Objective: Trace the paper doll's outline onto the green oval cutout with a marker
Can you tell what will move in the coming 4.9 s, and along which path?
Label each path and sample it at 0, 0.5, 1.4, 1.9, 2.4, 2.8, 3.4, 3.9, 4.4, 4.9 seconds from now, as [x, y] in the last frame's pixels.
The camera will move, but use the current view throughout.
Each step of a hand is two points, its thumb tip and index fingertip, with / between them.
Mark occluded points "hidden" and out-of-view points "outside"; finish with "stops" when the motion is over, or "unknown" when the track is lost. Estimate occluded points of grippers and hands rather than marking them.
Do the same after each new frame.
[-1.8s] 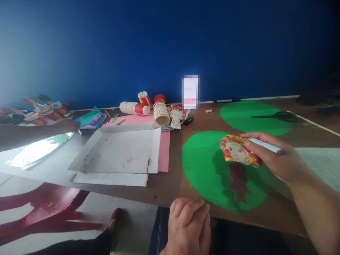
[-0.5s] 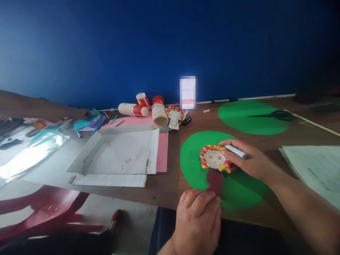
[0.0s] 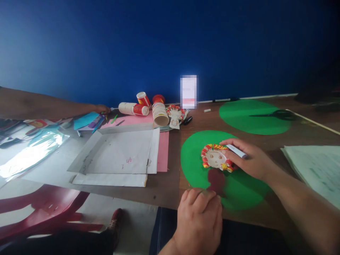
white marker: [236, 151] [237, 151] [236, 151] [264, 145] [264, 187] [239, 182] [234, 181] [233, 179] [237, 176] [238, 176]
left hand: [217, 202]/[223, 199] [217, 200]/[224, 198] [222, 200]/[225, 192] [220, 199]/[224, 192] [222, 201]/[225, 191] [222, 198]/[222, 188] [226, 204]/[222, 184] [226, 206]/[222, 183] [227, 207]/[221, 187] [228, 208]/[222, 187]
right hand: [222, 150]/[220, 146] [223, 150]/[220, 146] [223, 150]/[221, 145] [246, 133]/[239, 130] [239, 178]/[234, 172] [224, 174]/[222, 173] [222, 174]/[220, 173] [220, 172]/[220, 175] [220, 170]/[224, 172] [222, 170]/[224, 173]

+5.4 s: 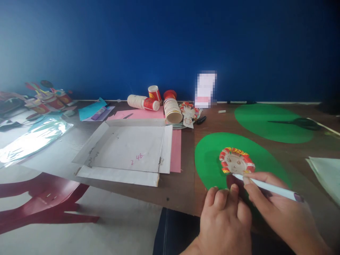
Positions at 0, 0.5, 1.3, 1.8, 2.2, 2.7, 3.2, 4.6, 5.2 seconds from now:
left hand: [248, 216]/[240, 194] [249, 216]/[240, 197] [249, 216]/[241, 192] [248, 217]/[239, 194] [247, 213]/[240, 195] [249, 215]/[242, 194] [246, 210]/[241, 193] [250, 215]/[243, 193] [249, 213]/[244, 192]
right hand: [247, 178]/[247, 180] [250, 177]/[251, 181] [245, 178]/[244, 179] [244, 175]/[242, 178] [244, 174]/[242, 177] [244, 176]/[240, 178] [242, 177]/[239, 178] [242, 177]/[238, 179] [239, 179]/[236, 181]

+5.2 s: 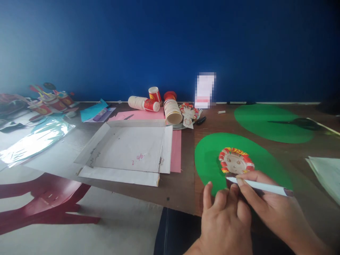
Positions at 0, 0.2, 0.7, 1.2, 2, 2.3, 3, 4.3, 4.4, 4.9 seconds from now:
white marker: [259, 186] [259, 186] [259, 187] [259, 187] [257, 186] [255, 184] [253, 184] [262, 189] [262, 189] [263, 193]
left hand: [249, 212]/[243, 192] [248, 211]/[243, 192] [253, 206]/[243, 188] [260, 208]/[242, 185] [255, 212]/[240, 189] [257, 212]/[241, 190] [251, 207]/[241, 196] [257, 212]/[238, 194] [259, 215]/[242, 196] [258, 218]/[242, 199]
right hand: [238, 179]/[236, 181] [238, 180]/[236, 182] [240, 181]/[236, 184] [238, 181]/[236, 185] [237, 181]/[238, 189] [236, 180]/[238, 190] [237, 181]/[237, 189] [239, 183]/[242, 193] [240, 184]/[243, 193] [241, 187]/[243, 196]

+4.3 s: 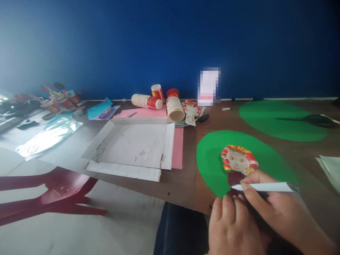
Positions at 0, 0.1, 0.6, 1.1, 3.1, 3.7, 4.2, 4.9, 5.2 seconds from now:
paper doll with red-yellow headdress and maroon dress: [239, 164] [238, 164] [238, 165] [238, 165] [237, 166] [242, 167] [240, 167] [251, 156] [265, 154]
white marker: [265, 187] [265, 188] [266, 191] [263, 192] [313, 221] [328, 229] outside [288, 149] [306, 149]
left hand: [259, 211]/[240, 192] [261, 213]/[244, 194] [260, 216]/[244, 197] [258, 214]/[245, 194] [253, 217]/[245, 213] [232, 206]/[233, 208] [237, 209]/[239, 202] [210, 190]/[221, 184] [198, 180]/[205, 175]
right hand: [241, 180]/[244, 191] [242, 182]/[245, 191] [243, 185]/[245, 194] [239, 185]/[241, 196] [284, 207]/[282, 204] [289, 208]/[286, 207] [306, 199]/[289, 186] [264, 144]/[265, 141] unknown

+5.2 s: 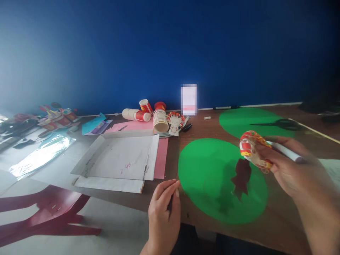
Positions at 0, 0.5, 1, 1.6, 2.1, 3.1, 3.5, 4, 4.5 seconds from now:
paper doll with red-yellow headdress and maroon dress: [236, 160] [258, 156] [237, 165] [218, 174] [216, 172] stops
white marker: [265, 153] [292, 152] [265, 157] [242, 162] [238, 160] [235, 161] stops
left hand: [173, 189]/[181, 183] [175, 190]/[183, 185] [177, 192]/[184, 186] [178, 192]/[185, 187] [178, 193]/[185, 186] [179, 196]/[186, 189] [189, 201]/[198, 192] [191, 200]/[200, 192] [214, 206]/[221, 197]

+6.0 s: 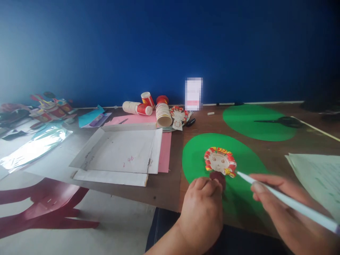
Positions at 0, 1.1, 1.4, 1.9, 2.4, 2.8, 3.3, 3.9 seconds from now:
white marker: [284, 199] [252, 189] [254, 187] [254, 181] [255, 179] [254, 180] [256, 182] [257, 188]
right hand: [255, 182]/[251, 179] [231, 180]/[231, 179] [232, 179]/[233, 180] [232, 175]/[234, 179] [232, 174]/[236, 179] [232, 174]/[236, 179] [234, 176]/[237, 180] [233, 179]/[236, 184]

